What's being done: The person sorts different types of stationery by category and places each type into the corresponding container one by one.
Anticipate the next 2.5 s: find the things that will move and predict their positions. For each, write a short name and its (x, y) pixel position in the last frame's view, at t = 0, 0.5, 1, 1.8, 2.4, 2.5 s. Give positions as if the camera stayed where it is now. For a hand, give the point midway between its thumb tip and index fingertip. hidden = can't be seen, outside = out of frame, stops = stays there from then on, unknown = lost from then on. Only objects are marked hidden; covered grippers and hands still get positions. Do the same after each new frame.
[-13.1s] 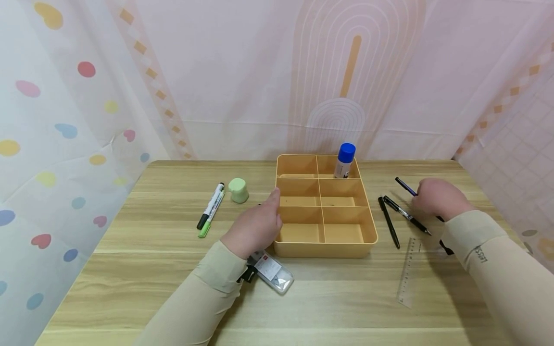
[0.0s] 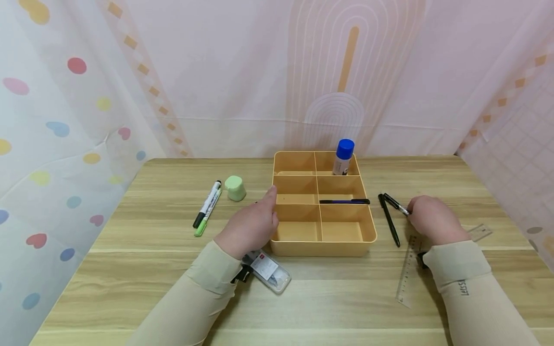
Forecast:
clear pen with black cap and grip: (406, 212) (406, 212) (407, 200) (402, 189) (393, 183) (392, 183)
right hand: (397, 214) (398, 214) (395, 205) (388, 191) (378, 183) (377, 184)

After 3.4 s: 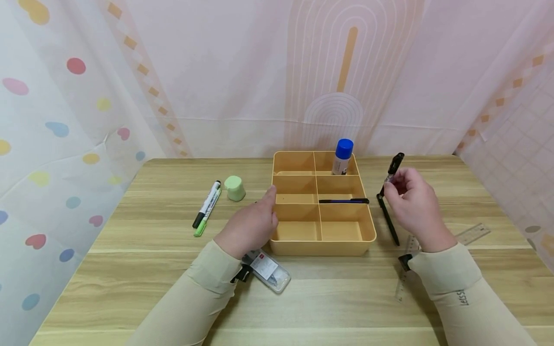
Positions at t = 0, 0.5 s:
right hand: (374, 182) (366, 174)

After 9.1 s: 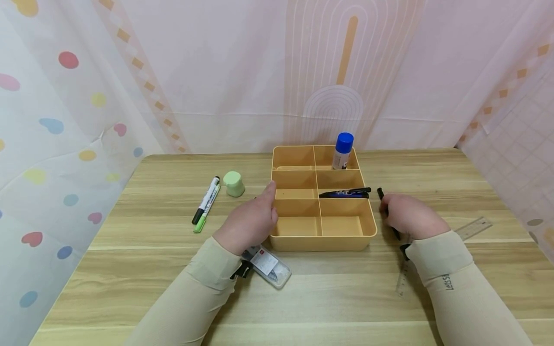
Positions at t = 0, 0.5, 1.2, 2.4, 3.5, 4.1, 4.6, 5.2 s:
solid black pen: (390, 213) (389, 214) (390, 215) (391, 194) (391, 177) (394, 162) (394, 161) (386, 168)
right hand: (371, 215) (371, 216) (373, 217) (381, 195) (377, 179) (378, 167) (376, 166) (364, 171)

